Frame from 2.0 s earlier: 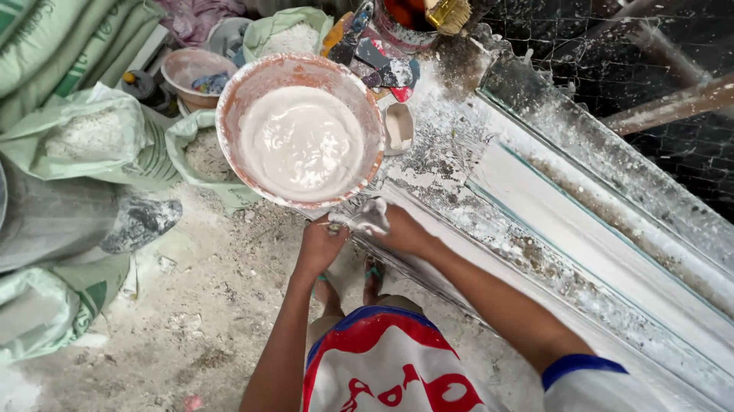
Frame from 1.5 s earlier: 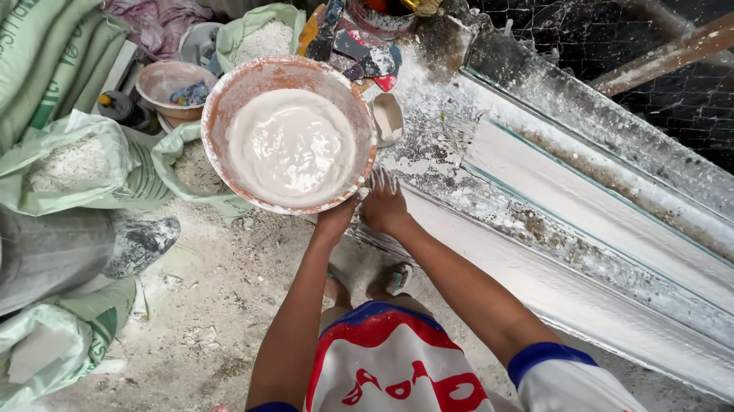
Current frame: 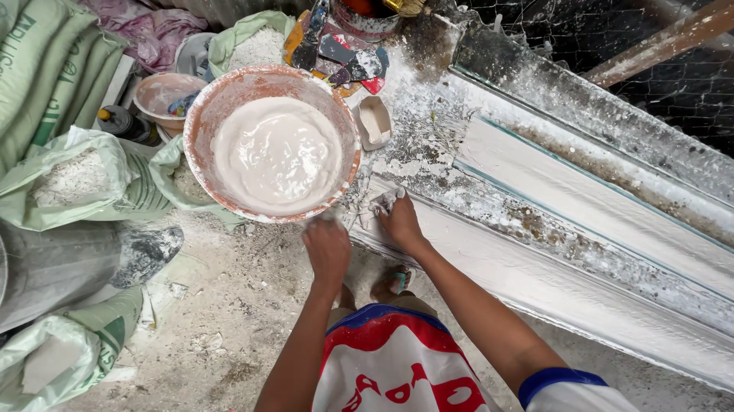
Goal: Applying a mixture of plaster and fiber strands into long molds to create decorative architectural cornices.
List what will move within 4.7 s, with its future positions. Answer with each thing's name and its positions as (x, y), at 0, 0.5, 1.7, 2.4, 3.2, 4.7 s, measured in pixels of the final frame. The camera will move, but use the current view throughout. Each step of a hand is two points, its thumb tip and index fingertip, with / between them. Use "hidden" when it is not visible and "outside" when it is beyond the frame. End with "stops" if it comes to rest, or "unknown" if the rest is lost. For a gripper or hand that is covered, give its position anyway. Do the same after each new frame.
bunch of plaster-coated fiber strands: (372, 208) (368, 206) (361, 202) (440, 187) (376, 127) (380, 122)
left hand: (341, 227)/(333, 220) (354, 243)/(357, 229) (363, 239)/(356, 223) (360, 215)/(349, 193) (369, 146)/(354, 130) (378, 121)/(371, 121)
right hand: (379, 212)/(383, 201) (373, 209)/(385, 210) (372, 198)/(379, 195) (439, 193)/(439, 185) (390, 135)/(396, 121) (392, 133)/(391, 126)

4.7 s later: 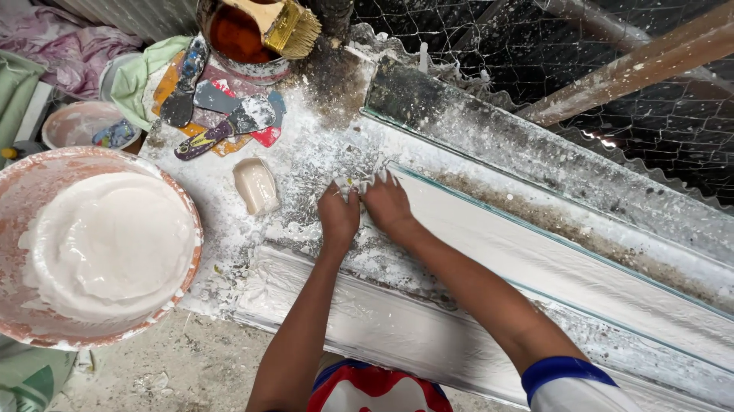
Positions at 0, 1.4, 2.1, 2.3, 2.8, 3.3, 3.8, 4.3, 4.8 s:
bunch of plaster-coated fiber strands: (358, 185) (379, 195) (386, 192) (385, 193) (441, 213) (515, 248) (389, 186) (369, 180) hidden
left hand: (353, 190)/(346, 186) (364, 234)/(359, 219) (383, 228)/(366, 212) (386, 228)/(374, 207) (379, 217)/(369, 197) (455, 247)/(446, 218) (388, 224)/(373, 203) (382, 224)/(366, 203) (406, 234)/(392, 215)
right hand: (371, 197)/(372, 187) (385, 206)/(391, 195) (390, 203)/(399, 193) (387, 202)/(397, 192) (457, 228)/(464, 216) (521, 259)/(527, 249) (395, 195)/(397, 183) (376, 184)/(384, 173) (442, 228)/(436, 208)

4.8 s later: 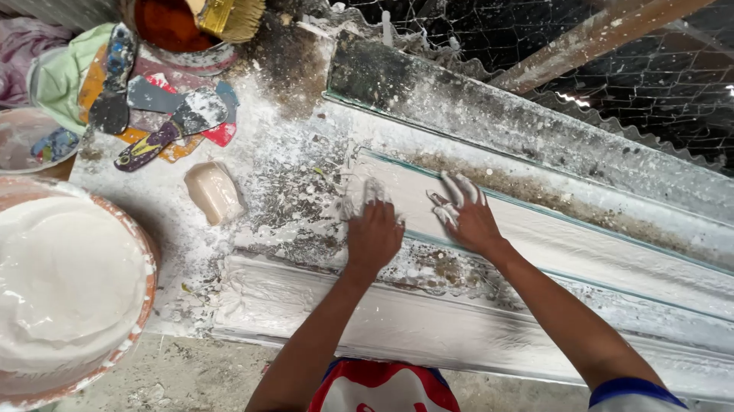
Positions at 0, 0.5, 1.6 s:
left hand: (399, 224)/(383, 204) (390, 221)/(374, 201) (347, 231)/(333, 214)
right hand: (436, 215)/(429, 194) (510, 221)/(514, 205) (414, 213)/(406, 177)

